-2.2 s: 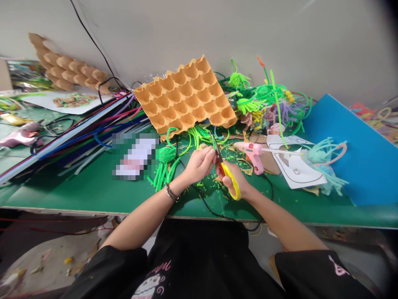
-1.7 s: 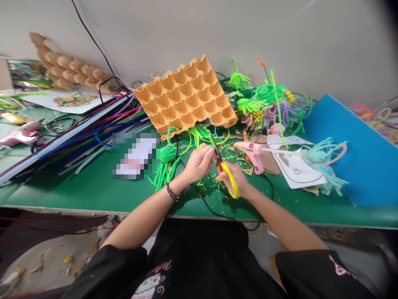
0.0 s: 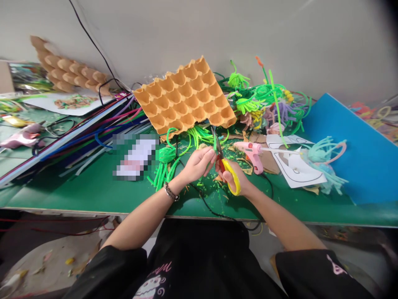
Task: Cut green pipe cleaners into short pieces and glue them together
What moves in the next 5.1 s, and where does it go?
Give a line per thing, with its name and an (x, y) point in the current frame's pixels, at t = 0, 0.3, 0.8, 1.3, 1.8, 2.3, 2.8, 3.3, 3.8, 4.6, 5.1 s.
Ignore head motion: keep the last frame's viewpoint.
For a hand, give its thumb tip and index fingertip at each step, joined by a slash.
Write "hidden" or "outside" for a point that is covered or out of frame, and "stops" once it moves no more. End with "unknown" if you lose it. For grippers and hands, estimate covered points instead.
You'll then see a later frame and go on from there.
yellow and red handled scissors: (223, 162) (224, 162) (224, 162) (230, 157) (229, 156) (222, 160) stops
left hand: (214, 148)/(212, 164) (214, 150)/(211, 166) (216, 151)/(213, 165) (221, 155)/(216, 169) (215, 147)/(211, 159) (209, 143)/(211, 155) (213, 147)/(212, 158) (215, 153)/(207, 164) stops
right hand: (224, 173)/(219, 173) (226, 173)/(221, 173) (222, 169)/(220, 175) (228, 162)/(222, 169) (223, 166)/(220, 166) (214, 170)/(215, 166) (211, 173)/(215, 167) (210, 175)/(212, 168) (209, 175)/(213, 168) (215, 172)/(219, 175) (218, 171)/(216, 170)

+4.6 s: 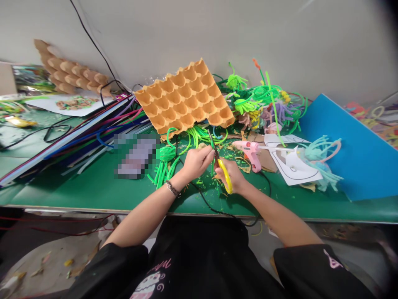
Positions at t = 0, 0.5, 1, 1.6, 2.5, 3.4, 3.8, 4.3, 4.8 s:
yellow and red handled scissors: (219, 160) (220, 159) (220, 159) (221, 158) (222, 156) (226, 154) (223, 156) (222, 157) (221, 165)
short green pipe cleaner piece: (213, 148) (216, 149) (214, 148) (215, 150) (186, 184) (186, 184) (186, 184) (176, 164) (201, 150)
left hand: (214, 152)/(206, 161) (216, 154)/(208, 163) (215, 152)/(207, 162) (214, 152)/(206, 161) (197, 168)/(189, 178) (173, 158)/(165, 159) (188, 169)/(185, 169) (183, 161)/(181, 160) (201, 156)/(197, 160)
right hand: (214, 169)/(218, 172) (217, 168)/(215, 167) (215, 166)/(219, 170) (213, 164)/(219, 172) (214, 159)/(221, 166) (219, 156)/(221, 164) (216, 160)/(219, 166) (215, 161)/(220, 167) (217, 178)/(211, 170)

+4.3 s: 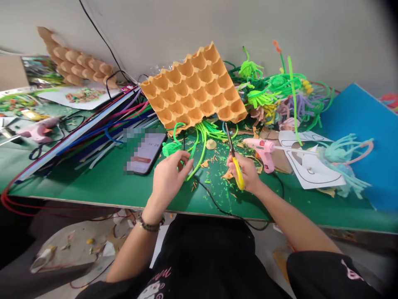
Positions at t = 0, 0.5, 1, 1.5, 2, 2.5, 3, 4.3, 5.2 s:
yellow and red handled scissors: (234, 158) (233, 167) (231, 165) (230, 166) (230, 167) (234, 160) (230, 164) stops
short green pipe cleaner piece: (185, 164) (212, 151) (226, 154) (225, 157) (223, 157) (220, 151) (223, 154) stops
left hand: (192, 161)/(189, 159) (212, 158)/(207, 162) (228, 155)/(221, 162) (227, 159)/(220, 166) (224, 157)/(217, 165) (222, 152)/(215, 160) (222, 155)/(219, 162) (223, 156)/(219, 163) (225, 158)/(220, 165)
right hand: (226, 162)/(231, 168) (230, 184)/(221, 171) (228, 178)/(225, 171) (227, 179)/(228, 173) (229, 179)/(229, 176) (229, 170)/(227, 170) (229, 176)/(226, 172) (234, 180)/(225, 175) (238, 179)/(226, 176)

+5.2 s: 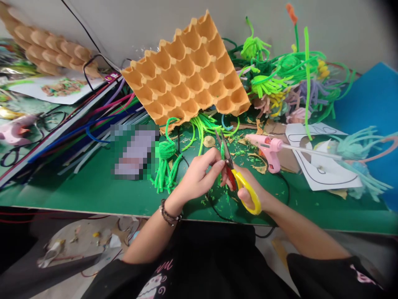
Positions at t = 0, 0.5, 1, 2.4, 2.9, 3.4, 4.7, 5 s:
yellow and red handled scissors: (233, 172) (232, 171) (231, 170) (240, 166) (239, 166) (238, 164) (243, 154) (243, 156)
short green pipe cleaner piece: (223, 158) (222, 157) (216, 153) (224, 183) (224, 183) (224, 183) (224, 183) (223, 180)
left hand: (224, 163)/(218, 171) (224, 162)/(216, 171) (219, 155)/(212, 163) (155, 150)/(131, 130) (155, 147)/(130, 128) (156, 147)/(136, 129) (221, 173)/(217, 167) (228, 181)/(222, 177)
right hand: (240, 195)/(226, 184) (237, 193)/(233, 184) (230, 193)/(225, 177) (233, 185)/(231, 172) (232, 185)/(230, 172) (229, 180)/(230, 170) (240, 158)/(231, 163) (243, 160)/(231, 166)

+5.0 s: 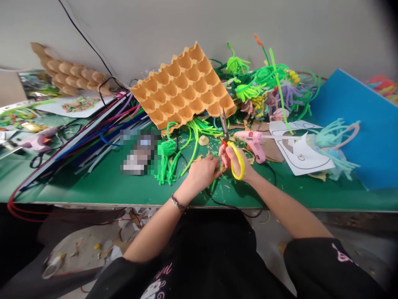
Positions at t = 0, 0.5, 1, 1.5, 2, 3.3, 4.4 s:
yellow and red handled scissors: (228, 144) (234, 141) (225, 152) (225, 155) (224, 155) (223, 152) (224, 151)
short green pipe cleaner piece: (217, 172) (213, 142) (218, 143) (220, 145) stops
left hand: (222, 171)/(216, 170) (215, 137)/(212, 142) (217, 136)/(216, 144) (219, 141)/(217, 149) (218, 140)/(216, 149) (217, 141)/(214, 151) (218, 143)/(214, 152)
right hand: (226, 145)/(221, 155) (228, 144)/(225, 152) (217, 158)/(221, 159) (218, 159)/(215, 158) (218, 161)/(219, 163) (220, 161)/(223, 163) (221, 159)/(223, 162)

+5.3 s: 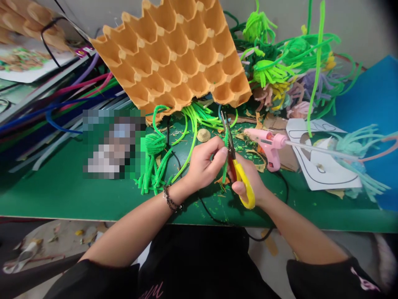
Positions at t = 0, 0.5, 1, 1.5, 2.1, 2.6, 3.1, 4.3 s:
yellow and red handled scissors: (234, 160) (235, 160) (239, 152) (230, 151) (226, 152) (223, 164) stops
short green pipe cleaner piece: (226, 154) (223, 151) (221, 150) (198, 134) (192, 134) (203, 151) (185, 135) (194, 143)
pink hot glue gun: (270, 144) (270, 144) (270, 144) (270, 144) (270, 144) (270, 144) hidden (289, 136)
left hand: (227, 147)/(218, 161) (223, 144)/(213, 159) (221, 141)/(213, 157) (195, 117)/(194, 134) (192, 142)/(191, 125) (207, 142)/(209, 137) (189, 131)/(190, 128) (195, 129)/(198, 140)
right hand: (234, 187)/(229, 173) (232, 182)/(236, 177) (229, 162)/(237, 172) (225, 159)/(231, 164) (226, 161)/(234, 161) (218, 152)/(213, 140) (227, 135)/(230, 145) (284, 147)/(283, 135)

